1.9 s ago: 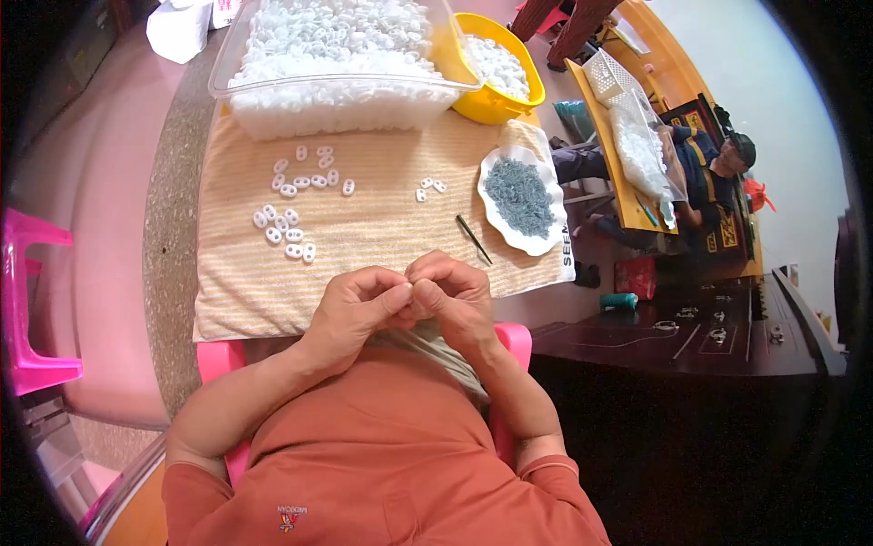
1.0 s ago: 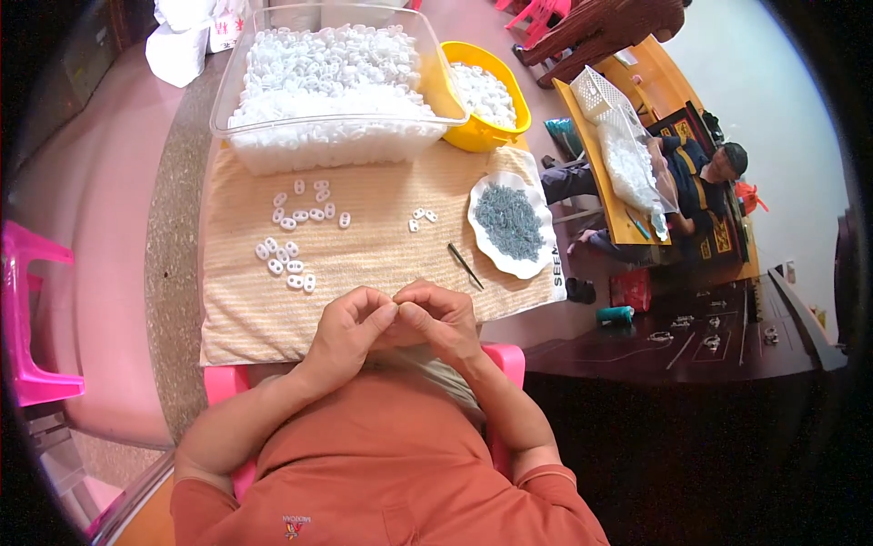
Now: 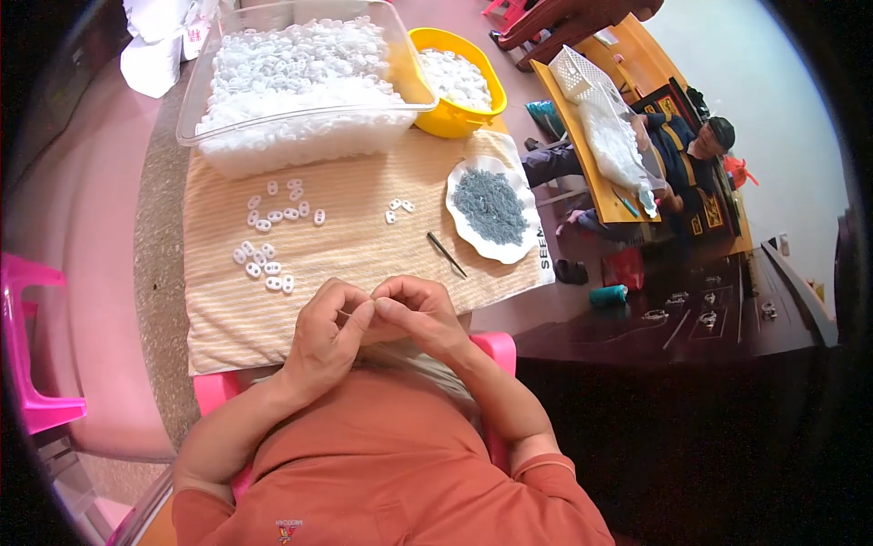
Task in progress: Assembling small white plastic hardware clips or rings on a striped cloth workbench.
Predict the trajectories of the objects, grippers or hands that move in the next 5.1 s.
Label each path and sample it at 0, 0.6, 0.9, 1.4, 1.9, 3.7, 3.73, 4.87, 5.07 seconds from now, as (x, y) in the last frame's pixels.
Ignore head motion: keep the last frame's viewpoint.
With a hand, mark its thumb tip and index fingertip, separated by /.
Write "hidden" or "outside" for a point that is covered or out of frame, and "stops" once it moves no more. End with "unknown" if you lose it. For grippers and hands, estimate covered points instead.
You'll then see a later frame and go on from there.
small white plastic insert: hidden hidden hidden (371, 314) hidden (370, 293) stops
left hand: (370, 308)/(364, 308) (369, 311)/(364, 310) (369, 309)/(364, 309) (367, 304)/(366, 308) (364, 294)/(366, 302) (362, 293)/(366, 285) (361, 293)/(365, 285) unknown
right hand: (380, 303)/(372, 303) (382, 304)/(376, 307) (381, 304)/(374, 308) (378, 306)/(372, 305) (396, 279)/(392, 275) (384, 287)/(375, 286) stops

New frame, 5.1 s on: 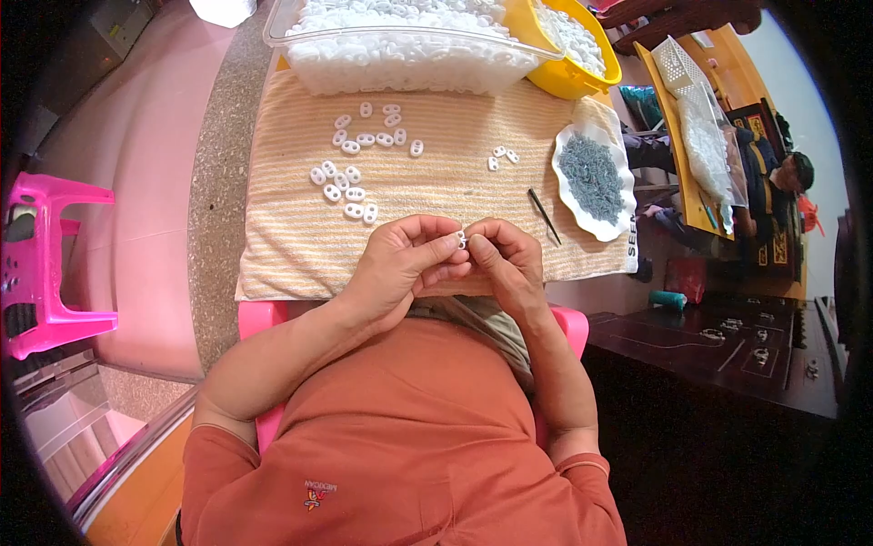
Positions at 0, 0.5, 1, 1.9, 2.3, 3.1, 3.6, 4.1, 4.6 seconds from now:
right hand: (475, 240)/(464, 239) (473, 240)/(464, 241) (476, 239)/(465, 241) (469, 242)/(461, 248) (469, 238)/(458, 238) (470, 239)/(460, 244) (470, 241)/(460, 242) (481, 239)/(474, 232) (502, 171)/(504, 163)

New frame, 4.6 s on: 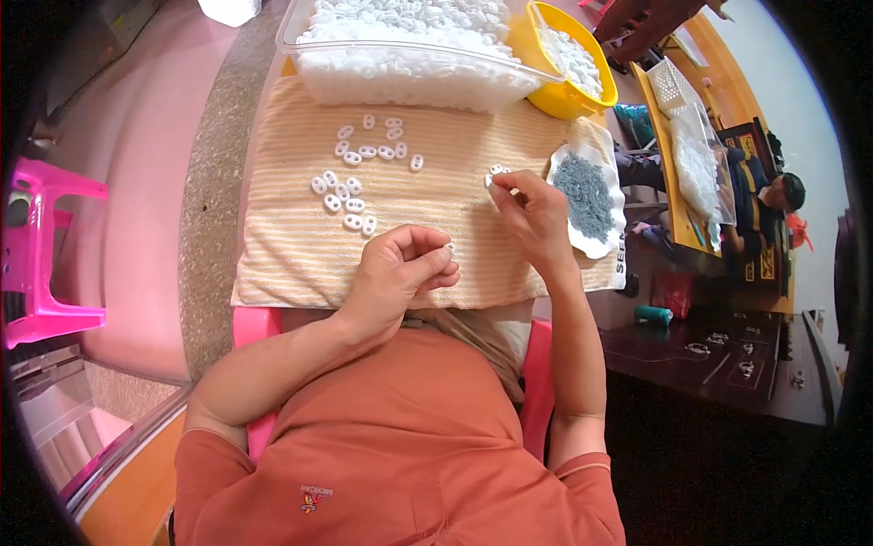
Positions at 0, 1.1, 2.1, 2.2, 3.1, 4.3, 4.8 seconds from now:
white oval two-hole plastic shell: (416, 162) (435, 177) hidden hidden (475, 228) (469, 244) (469, 245)
right hand: (497, 188)/(499, 180) (426, 175)/(422, 165) (440, 188)/(436, 177) (440, 187)/(434, 178) (478, 239)/(472, 216) (471, 253)/(464, 230) (470, 255)/(464, 231)

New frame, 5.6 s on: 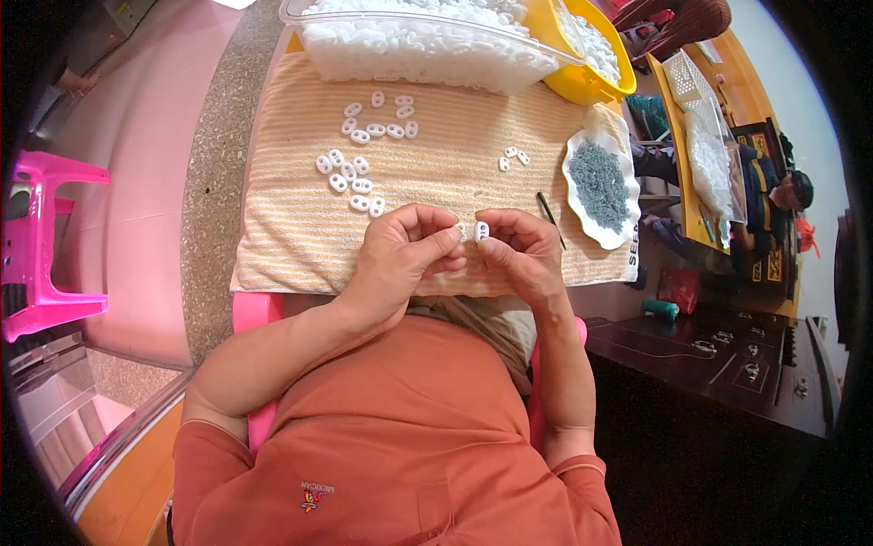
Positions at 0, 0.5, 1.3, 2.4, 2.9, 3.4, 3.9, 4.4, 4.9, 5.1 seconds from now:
white oval two-hole plastic shell: (482, 231) (476, 234) (475, 235) (475, 241) (475, 244) (475, 243) (484, 247) stops
small white plastic insert: hidden (464, 235) (464, 237) (465, 241) (467, 244) (469, 242) (475, 247) (477, 254) hidden hidden
right hand: (483, 243)/(477, 219) (478, 246)/(471, 223) (476, 247)/(469, 223) (480, 252)/(467, 227) (481, 256)/(468, 230) (478, 256)/(466, 234) (477, 261)/(476, 235) (482, 271)/(479, 245) (476, 273)/(474, 245) (474, 270)/(475, 237)

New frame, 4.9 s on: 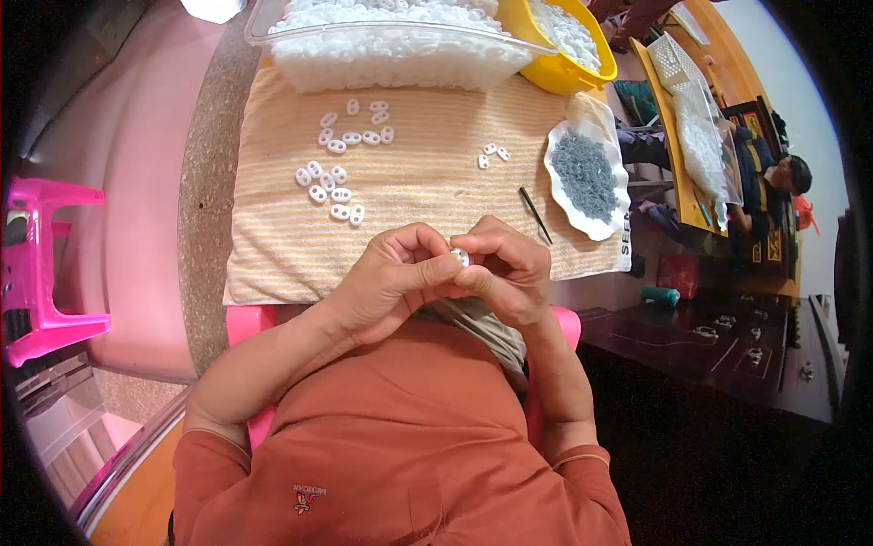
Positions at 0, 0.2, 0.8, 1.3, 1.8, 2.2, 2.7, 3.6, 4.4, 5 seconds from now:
white oval two-hole plastic shell: (461, 258) (460, 253) (457, 247) (463, 236) (587, 92) hidden hidden hidden hidden hidden
left hand: (449, 257)/(445, 259) (447, 247)/(441, 252) (437, 230)/(445, 240) (436, 233)/(443, 237) (444, 244)/(444, 246) (449, 244)/(451, 246) (466, 276)/(467, 271) (460, 264)/(458, 265) (455, 258)/(452, 258) (452, 254)/(450, 253)
right hand: (457, 274)/(453, 246) (455, 270)/(454, 237) (450, 267)/(454, 232) (457, 254)/(461, 224) (583, 96)/(584, 89) (562, 115)/(563, 101) (476, 197)/(474, 182) (479, 216)/(472, 205) (473, 221)/(472, 213) (474, 229)/(476, 218)

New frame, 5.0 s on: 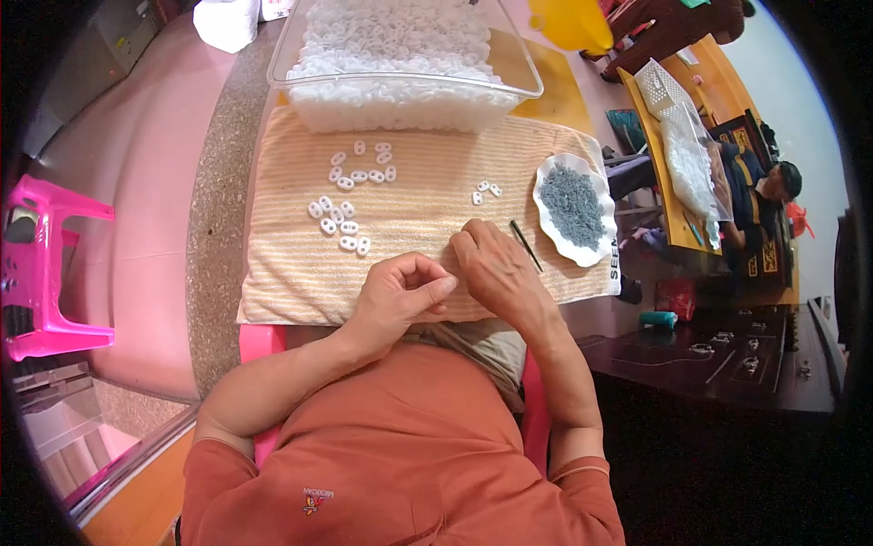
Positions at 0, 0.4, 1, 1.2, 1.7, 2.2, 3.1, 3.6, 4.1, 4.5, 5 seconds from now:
small white plastic insert: (477, 198) (477, 198) (477, 198) (477, 198) (469, 192) (464, 202) (454, 222) hidden hidden hidden hidden
left hand: (448, 282)/(446, 281) (438, 270)/(439, 270) (440, 270)/(439, 266) (439, 253)/(436, 251) (477, 200)/(465, 187) (477, 205)/(468, 203) (456, 226)/(454, 218) (453, 231)/(453, 221) (447, 233)/(446, 229) (445, 238)/(446, 225) (443, 240)/(445, 228)
right hand: (469, 261)/(471, 250) (453, 268)/(455, 263) (453, 273)/(447, 272) (459, 268)/(457, 265) (431, 311)/(439, 303) (447, 308)/(450, 302) (442, 289)/(449, 281) (453, 273)/(459, 264) (450, 268)/(457, 259) (450, 261)/(456, 251) (456, 252)/(457, 245)

